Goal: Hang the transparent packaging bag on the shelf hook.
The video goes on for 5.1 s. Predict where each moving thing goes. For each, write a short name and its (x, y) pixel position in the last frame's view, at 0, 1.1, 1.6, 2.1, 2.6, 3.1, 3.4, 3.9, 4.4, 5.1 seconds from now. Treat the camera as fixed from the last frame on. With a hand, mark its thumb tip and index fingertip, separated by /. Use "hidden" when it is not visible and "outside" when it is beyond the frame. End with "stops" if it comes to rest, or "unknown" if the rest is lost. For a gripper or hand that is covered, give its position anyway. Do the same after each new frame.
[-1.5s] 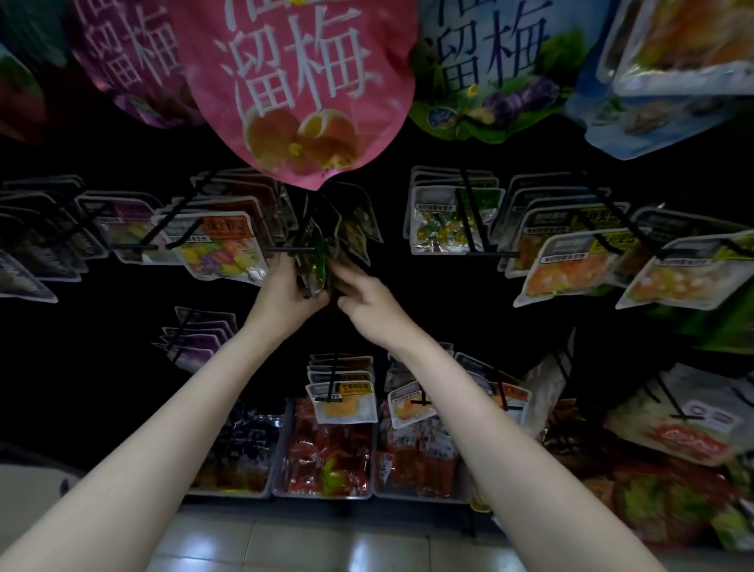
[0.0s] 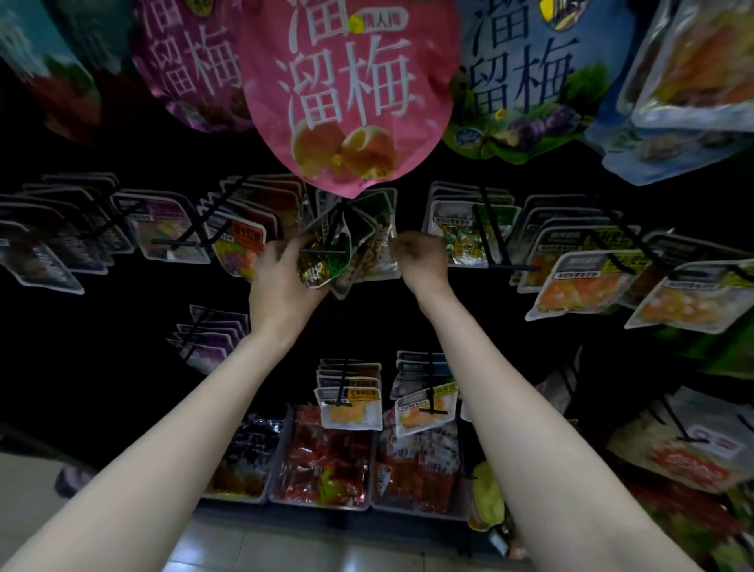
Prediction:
clear bag of green and gold candies: (323, 255) (379, 271) (361, 258) (341, 261) (341, 261) hidden hidden hidden hidden hidden
clear bag of green and gold candies: (471, 235) (471, 235) (463, 241) (486, 307) (380, 301) (342, 293) (341, 270) stops
clear jelly bean bag with yellow label: (584, 284) (584, 284) (584, 284) (584, 284) (584, 284) (584, 284) (584, 284) (584, 284) (588, 282) (601, 306)
clear jelly bean bag with yellow label: (563, 248) (563, 248) (563, 248) (563, 248) (563, 248) (563, 248) (563, 248) (563, 248) (563, 248) (575, 267)
left hand: (330, 276)/(307, 236) (381, 324)/(345, 267) (362, 325)/(375, 274) (453, 286)/(448, 258) (344, 279)/(343, 270) (304, 297)/(317, 258) (325, 328)/(334, 283) (524, 319)/(528, 269) (569, 288)/(565, 252) (573, 277)/(569, 252)
right hand: (394, 240)/(387, 245) (451, 284)/(479, 271) (469, 272)/(467, 271) (482, 343)/(483, 338) (418, 321)/(439, 287) (346, 293)/(354, 241) (382, 300)/(386, 261) (604, 323)/(657, 298) (608, 281)/(615, 264) (622, 294)/(620, 270)

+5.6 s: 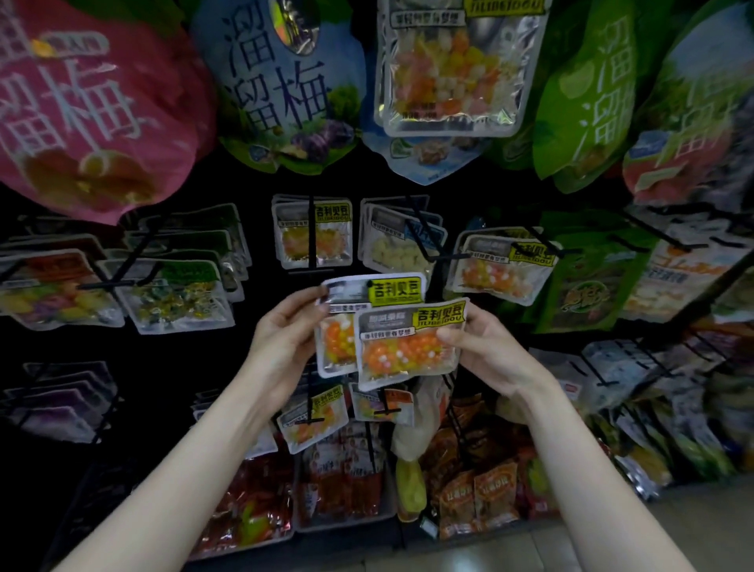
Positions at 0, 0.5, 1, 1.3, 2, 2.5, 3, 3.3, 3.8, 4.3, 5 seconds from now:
clear jelly bean bag with yellow label: (408, 343) (344, 332) (356, 331) (353, 333) (362, 322) (360, 320) (328, 311) (313, 305) (312, 309) (310, 278) (311, 253)
clear jelly bean bag with yellow label: (353, 316) (296, 302) (312, 297) (306, 296) (307, 311) (307, 305) (305, 245) (305, 245) (305, 245) hidden hidden
clear jelly bean bag with yellow label: (501, 269) (501, 269) (501, 269) (501, 269) (501, 269) (501, 269) (501, 269) (501, 269) (501, 269) (501, 269) (518, 278)
left hand: (329, 306)/(331, 291) (270, 280)/(265, 272) (284, 273)/(301, 250) (295, 280)/(304, 256) (308, 270)/(311, 262) (303, 272)/(310, 259) (295, 270)/(300, 263) (302, 273)/(305, 264) (300, 270)/(307, 259) (295, 241)/(297, 236) (373, 308)/(379, 293)
right hand: (436, 334)/(424, 313) (366, 308)/(369, 297) (374, 307)/(378, 295) (367, 307)/(370, 296) (379, 298)/(383, 285) (381, 298)/(390, 282) (355, 280)/(356, 279) (341, 270)/(342, 273) (335, 275)/(341, 276) (373, 291)/(377, 280) (525, 290)/(509, 288)

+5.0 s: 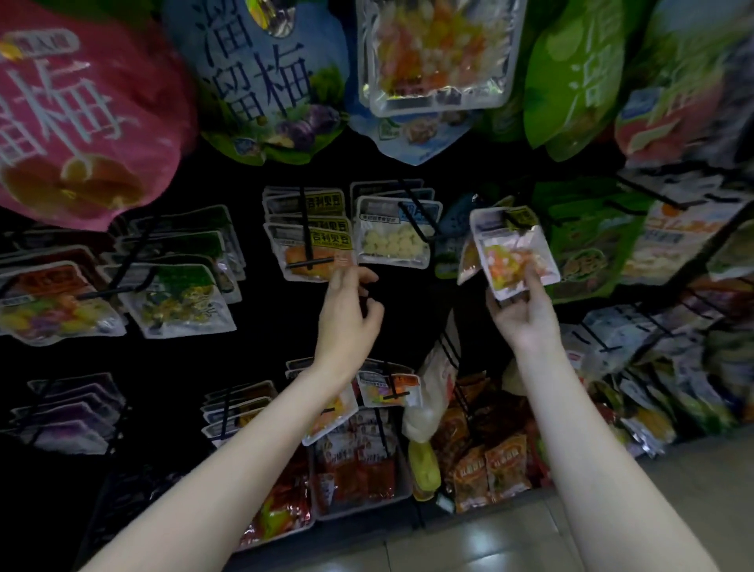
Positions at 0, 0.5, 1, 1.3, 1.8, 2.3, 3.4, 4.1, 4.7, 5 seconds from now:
clear jelly bean bag with yellow label: (514, 251) (477, 321) (325, 301) (338, 319) (319, 302) (322, 267) (307, 251) stops
clear jelly bean bag with yellow label: (474, 254) (474, 254) (474, 254) (474, 254) (474, 254) (474, 254) (487, 304) (334, 309) (311, 302) (319, 296)
left hand: (372, 295)/(376, 279) (444, 299)/(441, 283) (295, 269)/(295, 262) (306, 285)/(307, 281) (295, 260)/(298, 255) (273, 256)/(264, 247) (472, 282)/(463, 252) (318, 275)/(316, 274) (303, 270)/(302, 260) (303, 269)/(304, 257)
right hand: (521, 263)/(505, 263) (485, 330)/(477, 318) (344, 280)/(345, 266) (359, 297)/(360, 294) (353, 276)/(344, 274) (394, 283)/(401, 268) (503, 334)/(483, 318) (367, 294)/(350, 267) (356, 283)/(337, 251) (368, 280)/(342, 246)

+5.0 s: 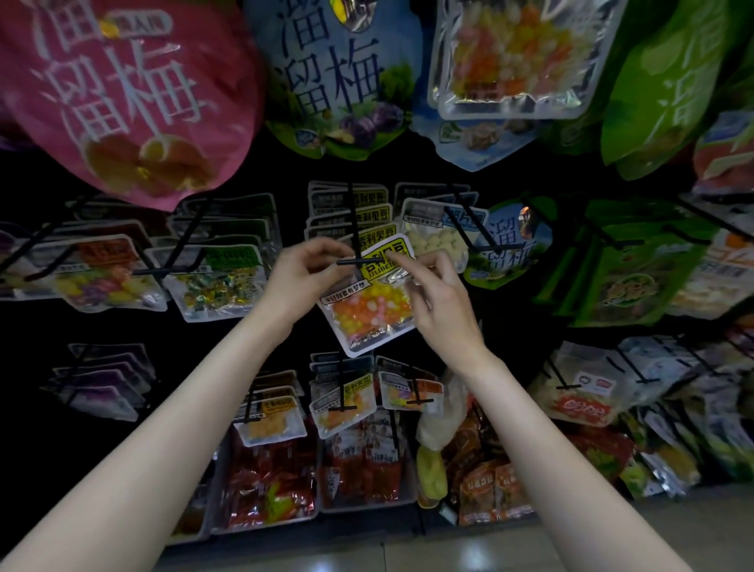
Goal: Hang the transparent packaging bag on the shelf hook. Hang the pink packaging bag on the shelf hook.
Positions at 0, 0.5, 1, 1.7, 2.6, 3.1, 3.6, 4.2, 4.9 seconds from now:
clear jelly bean bag with yellow label: (371, 296) (350, 265) (347, 262) (347, 262) (347, 262) hidden hidden hidden hidden
clear jelly bean bag with yellow label: (343, 406) (343, 406) (340, 409) (362, 368) (358, 297) (358, 301) (346, 275) stops
pink plum snack bag: hidden hidden hidden (337, 410) (337, 410) (337, 410) (337, 410) (334, 404) (371, 463)
left hand: (350, 266)/(354, 255) (315, 278)/(299, 240) (267, 411)/(269, 389) (349, 345)/(352, 334) (330, 259)/(337, 261) (352, 258)/(354, 245) (293, 296)/(286, 266) (272, 413)/(283, 400) (313, 411)/(322, 400)
right hand: (412, 283)/(391, 247) (392, 310)/(386, 277) (359, 387)/(346, 370) (375, 326)/(373, 323) (393, 280)/(371, 257) (390, 279)/(370, 263) (391, 322)/(382, 290) (365, 387)/(349, 352) (375, 430)/(374, 423)

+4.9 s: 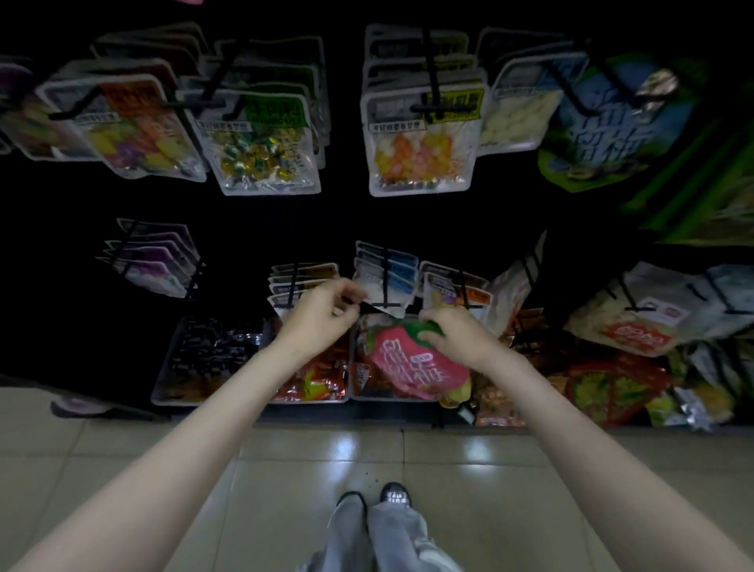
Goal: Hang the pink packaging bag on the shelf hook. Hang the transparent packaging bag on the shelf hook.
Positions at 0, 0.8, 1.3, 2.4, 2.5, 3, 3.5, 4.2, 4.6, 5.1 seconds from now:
pink plum snack bag: (415, 357) (520, 36) hidden outside outside outside outside stops
left hand: (357, 303)/(366, 292) outside outside unknown
right hand: (418, 329)/(416, 323) outside unknown

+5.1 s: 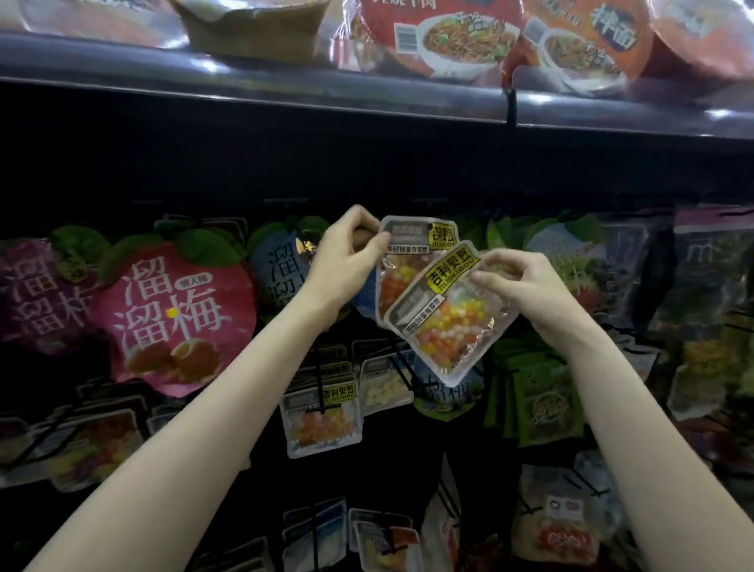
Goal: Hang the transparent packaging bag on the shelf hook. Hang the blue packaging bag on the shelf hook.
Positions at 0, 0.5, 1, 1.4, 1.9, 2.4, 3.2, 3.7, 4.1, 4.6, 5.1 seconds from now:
clear jelly bean bag with yellow label: (452, 314) (388, 494) (346, 449) (345, 450) (349, 458) (334, 443) (324, 424) (329, 428) stops
clear jelly bean bag with yellow label: (415, 265) (340, 508) (309, 443) (311, 437) (323, 415) (313, 383) hidden hidden hidden hidden hidden
blue plum snack bag: (448, 392) (448, 392) (448, 392) (448, 392) (448, 392) (448, 392) (448, 392) (447, 378) (442, 380) (457, 409) (506, 411)
left hand: (387, 229)/(383, 238) (338, 468)/(340, 475) (319, 413)/(321, 404) (318, 414)/(317, 405) (315, 394)/(314, 392) (319, 408)/(320, 402) (345, 457)/(356, 449) (432, 406)/(435, 375) (425, 409)/(434, 380) (424, 414)/(425, 381) (450, 368)/(450, 337)
right hand: (469, 275)/(469, 275) (388, 445)/(389, 446) (362, 417)/(361, 416) (362, 419)/(359, 417) (366, 419)/(363, 415) (355, 408)/(354, 404) (440, 431)/(439, 421) (461, 387)/(471, 359) (439, 374)/(465, 343) (485, 388)/(481, 386) (515, 362)/(509, 355)

